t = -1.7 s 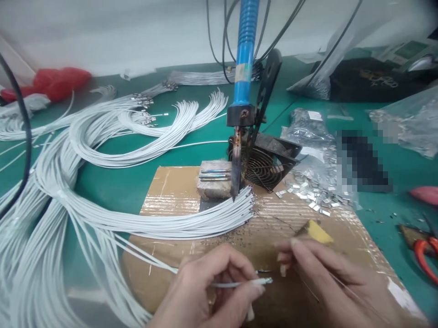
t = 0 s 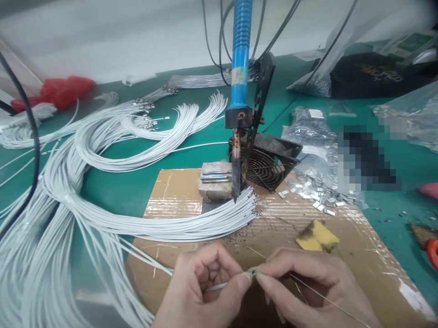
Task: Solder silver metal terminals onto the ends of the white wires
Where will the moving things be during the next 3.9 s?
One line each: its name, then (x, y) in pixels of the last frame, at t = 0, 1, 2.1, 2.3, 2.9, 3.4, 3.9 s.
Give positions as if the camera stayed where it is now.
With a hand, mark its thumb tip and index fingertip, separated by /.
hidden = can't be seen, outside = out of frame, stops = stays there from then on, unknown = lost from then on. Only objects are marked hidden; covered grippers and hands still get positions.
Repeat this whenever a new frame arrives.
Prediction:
white wire: (218, 287) (219, 271) (214, 260) (215, 258) (218, 259) (220, 255) (221, 252)
thin solder wire: hidden (319, 287) (373, 258) (369, 267) (304, 266) (298, 265) (297, 264)
scorched yellow sponge: (316, 238) (316, 238) (313, 252) (308, 260) hidden hidden hidden
left hand: (266, 276)/(238, 290) (250, 258)/(242, 267) (246, 244)/(235, 251) (244, 240)/(237, 248) (247, 249)/(240, 256) (248, 244)/(244, 253) (250, 244)/(245, 251)

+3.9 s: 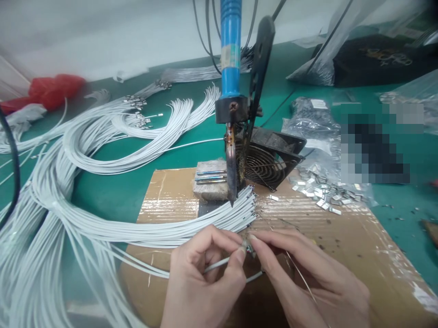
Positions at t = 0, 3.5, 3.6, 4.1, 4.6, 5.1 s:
white wire: (217, 264) (205, 219) stops
thin solder wire: (302, 278) hidden (284, 252) (288, 253) stops
silver metal terminal: (249, 246) hidden (237, 211) stops
left hand: (250, 253)/(243, 262) (229, 209)/(225, 214) (229, 209)/(225, 214) (229, 211)/(225, 216) stops

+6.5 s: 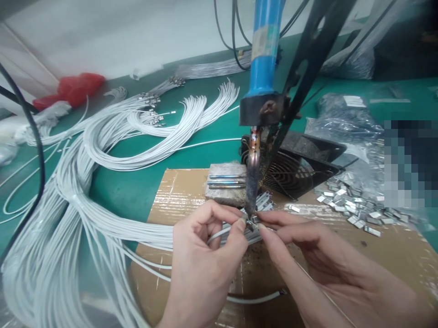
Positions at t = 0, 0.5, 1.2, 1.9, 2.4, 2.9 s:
white wire: (219, 234) (220, 235) (220, 237) (222, 278) (147, 301) hidden
silver metal terminal: (255, 226) (253, 226) (253, 226) (262, 249) hidden hidden
left hand: (245, 223)/(244, 230) (246, 225)/(245, 231) (245, 226)/(243, 232) (249, 258)/(248, 270) (231, 310)/outside (218, 282)/(223, 250)
right hand: (272, 232)/(267, 232) (264, 233)/(260, 233) (265, 235)/(267, 247) unknown

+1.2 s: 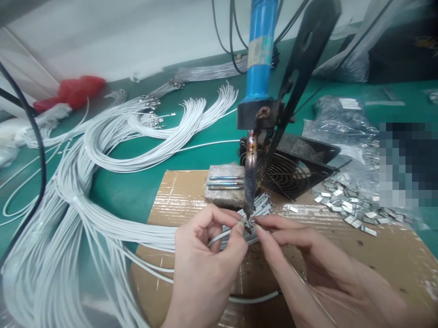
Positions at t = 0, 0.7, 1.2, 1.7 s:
white wire: (220, 237) (222, 278) (148, 301) hidden
silver metal terminal: (251, 226) (260, 249) hidden hidden
left hand: (244, 226)/(242, 232) (247, 258)/(247, 270) (230, 309)/outside (218, 283)/(223, 250)

